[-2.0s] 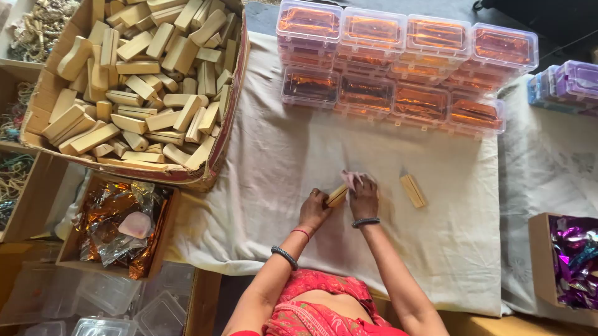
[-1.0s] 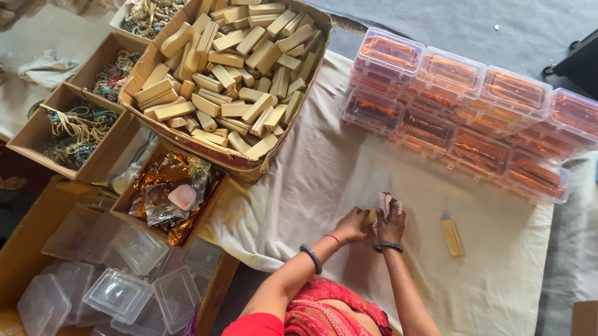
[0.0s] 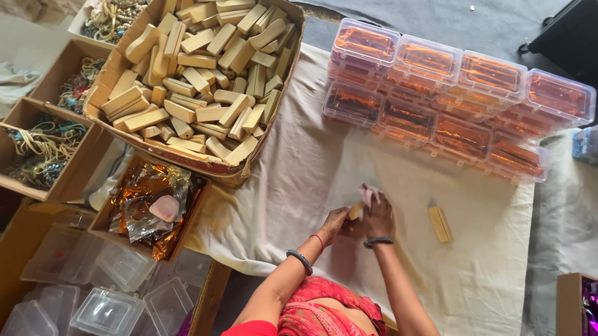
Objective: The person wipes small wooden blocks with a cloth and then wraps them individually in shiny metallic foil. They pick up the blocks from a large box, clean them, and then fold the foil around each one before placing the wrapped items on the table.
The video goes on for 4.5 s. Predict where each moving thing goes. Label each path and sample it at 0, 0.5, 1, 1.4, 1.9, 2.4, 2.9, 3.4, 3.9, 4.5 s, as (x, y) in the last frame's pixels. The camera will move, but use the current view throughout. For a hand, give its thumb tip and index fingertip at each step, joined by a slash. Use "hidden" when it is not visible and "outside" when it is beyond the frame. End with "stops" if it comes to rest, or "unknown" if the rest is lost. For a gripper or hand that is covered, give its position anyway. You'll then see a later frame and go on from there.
wooden block: (356, 211) (354, 214) (351, 215) (349, 215) (346, 216) (349, 216) (349, 222) (360, 216) (360, 222) (357, 210)
pale pink wiping cloth: (369, 196) (369, 201) (346, 214) (349, 217) (355, 198) (361, 199) (364, 206) (381, 230) (379, 211) (370, 224)
left hand: (350, 206)/(355, 216) (346, 207)/(352, 218) (349, 213)/(355, 217) (338, 200)/(357, 213) (337, 205)/(354, 218) (339, 206)/(354, 217) (346, 213)/(354, 217) (357, 223)/(361, 212) (362, 232)/(367, 210) (351, 199)/(363, 203)
right hand: (364, 206)/(366, 192) (366, 211)/(371, 197) (343, 227)/(342, 212) (345, 235)/(338, 218) (352, 204)/(353, 192) (357, 208)/(361, 195) (357, 217)/(359, 202) (372, 240)/(380, 229) (372, 222)/(378, 208) (363, 226)/(371, 216)

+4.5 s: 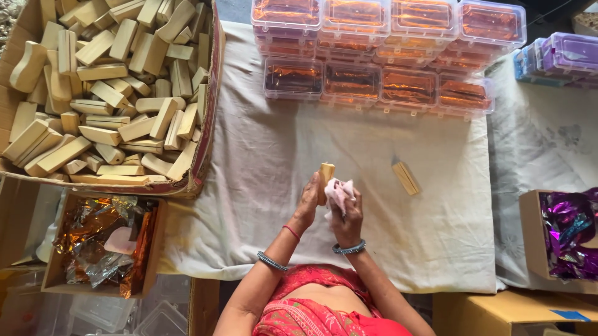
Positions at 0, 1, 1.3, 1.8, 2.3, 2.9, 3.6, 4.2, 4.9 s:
wooden block: (325, 181) (316, 183) (283, 171) stops
wooden block: (406, 177) (406, 177) (406, 177) (381, 188) (358, 198) (325, 214) (317, 213) (318, 214) (307, 210)
pale pink wiping cloth: (338, 195) (320, 225) (396, 198) (392, 183) (361, 207) (348, 216) (497, 230) (457, 164) (478, 206)
left hand: (315, 173)/(329, 174) (317, 174)/(314, 180) (280, 175)/(275, 171) (330, 195)/(327, 190) (348, 201)/(348, 196) (323, 198)/(331, 197) (317, 200)/(321, 203) (311, 202)/(315, 206) (295, 196)/(311, 200)
right hand: (332, 199)/(338, 187) (322, 228)/(321, 217) (392, 198)/(402, 195) (387, 194)/(399, 184) (360, 211)/(366, 203) (338, 217)/(352, 207) (486, 234)/(495, 223) (457, 167)/(458, 160) (472, 211)/(478, 203)

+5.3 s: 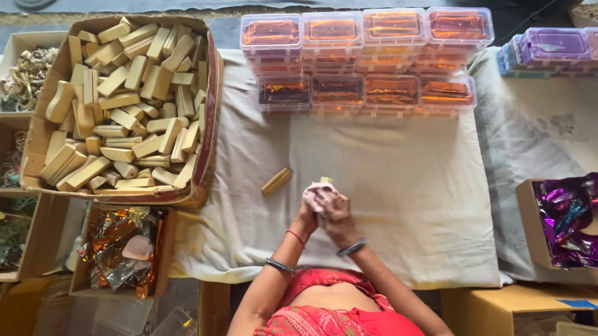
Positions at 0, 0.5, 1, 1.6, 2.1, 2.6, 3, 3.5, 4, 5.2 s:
wooden block: (325, 184) (299, 187) (310, 189) (309, 195) (298, 180) (300, 178) (302, 176) (295, 184) (289, 193) (317, 188)
pale pink wiping cloth: (318, 195) (299, 203) (330, 172) (315, 167) (296, 204) (306, 175) (312, 181) (309, 186) (296, 220) (399, 218)
left hand: (311, 183)/(329, 187) (286, 180)/(315, 192) (311, 177)/(323, 185) (314, 175)/(324, 178) (298, 175)/(307, 180) (304, 177)/(316, 187) (303, 175)/(313, 183) (310, 183)/(327, 186) (281, 180)/(298, 178) (327, 185)/(323, 183)
right hand: (327, 211)/(325, 196) (308, 215)/(305, 201) (339, 162)/(336, 160) (320, 181)/(322, 166) (309, 221)/(306, 207) (309, 183)/(315, 168) (311, 187)/(317, 186) (313, 194)/(321, 179) (306, 229)/(303, 215) (399, 208)/(411, 203)

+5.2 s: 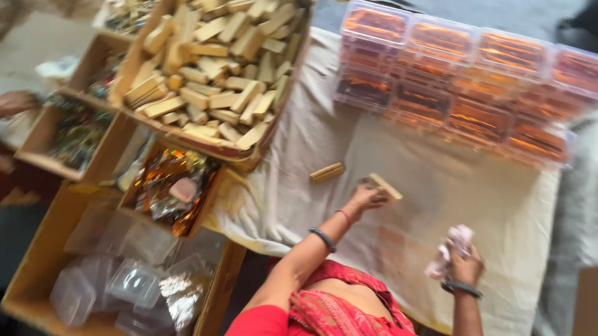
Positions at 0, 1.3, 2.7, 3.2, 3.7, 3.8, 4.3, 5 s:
wooden block: (385, 186) (382, 173) stops
pale pink wiping cloth: (452, 248) (484, 229) (429, 216) hidden hidden hidden hidden hidden
orange foil sheet: hidden hidden (110, 309) (110, 309) (110, 309) (110, 309) (114, 305) (181, 284)
silver foil sheet: (184, 297) (184, 297) (184, 297) (184, 297) (184, 297) (184, 297) (184, 297) (194, 273)
left hand: (382, 189)/(377, 185) (168, 186)/(160, 174) (217, 181)/(216, 176) (192, 200)/(177, 189) (199, 201)/(178, 187) (173, 217)/(160, 208) (151, 313)/(126, 299) (212, 276)/(198, 278)
right hand: (449, 240)/(462, 240) (460, 226)/(490, 220) (251, 194)/(232, 172) (213, 203)/(211, 192) (213, 201)/(189, 193) (215, 201)/(198, 197) (204, 197)/(189, 189) (208, 199)/(202, 192)

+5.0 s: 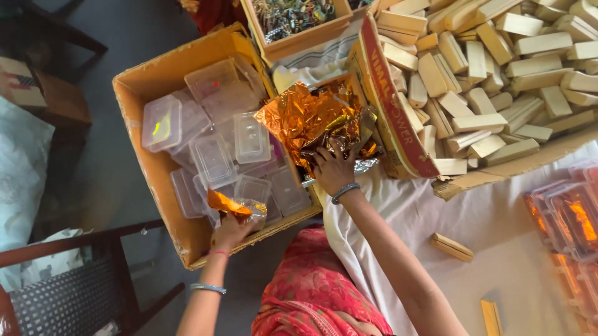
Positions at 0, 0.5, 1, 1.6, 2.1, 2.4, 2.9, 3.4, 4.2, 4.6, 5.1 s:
pale pink stone weight: hidden hidden hidden (347, 156) (352, 156) (354, 132) (331, 125) (338, 125) (327, 119) (329, 117) (328, 146)
magenta foil sheet: hidden hidden hidden hidden hidden hidden (296, 153) (240, 131) (250, 166) (230, 170) (242, 166)
orange foil sheet: (227, 203) (198, 176) (300, 120) (297, 121) (305, 118) (319, 108) stops
silver foil sheet: (250, 213) (236, 179) (321, 121) (315, 123) (333, 156) (343, 174) (335, 158) (235, 115) (282, 161) (265, 167) (274, 168)
left hand: (250, 216)/(237, 205) (231, 196)/(226, 188) (309, 133)/(310, 119) (311, 140)/(313, 126) (327, 152)/(326, 141) (333, 171)/(337, 162) (320, 159)/(330, 147) (247, 143)/(241, 138) (238, 162)/(229, 149) (232, 167)/(224, 151) (261, 175)/(256, 162)
right hand: (317, 167)/(316, 155) (318, 169)/(317, 155) (357, 146)/(360, 133) (359, 163)/(360, 157) (340, 170)/(356, 141) (341, 143)/(361, 116) (332, 129)/(337, 112) (359, 154)/(361, 136) (329, 131)/(331, 110) (327, 130)/(331, 102) (336, 157)/(322, 136)

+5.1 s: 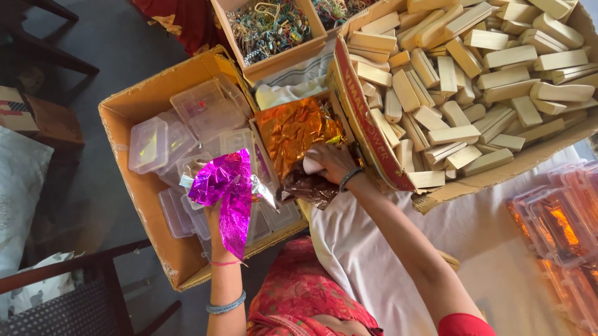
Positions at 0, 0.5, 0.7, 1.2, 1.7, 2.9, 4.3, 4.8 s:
pale pink stone weight: (313, 164) (329, 166) (329, 166) (329, 166) hidden (337, 155) hidden hidden
magenta foil sheet: (225, 189) (306, 220) (351, 240) (329, 215) (265, 204) (307, 186) (415, 274) outside
silver foil sheet: (259, 189) (311, 181) (374, 208) (351, 231) (355, 172) (311, 143) stops
left hand: (245, 197)/(239, 185) (305, 213)/(313, 199) (361, 230)/(373, 227) (312, 223)/(323, 215) (270, 205)/(276, 196) (311, 182)/(315, 176) (428, 277)/(438, 265) outside
right hand: (322, 174)/(306, 154) (370, 211)/(368, 191) (383, 235)/(374, 221) (359, 220)/(359, 213) (370, 165)/(371, 162) (326, 170)/(344, 147) (424, 307)/(425, 296) outside

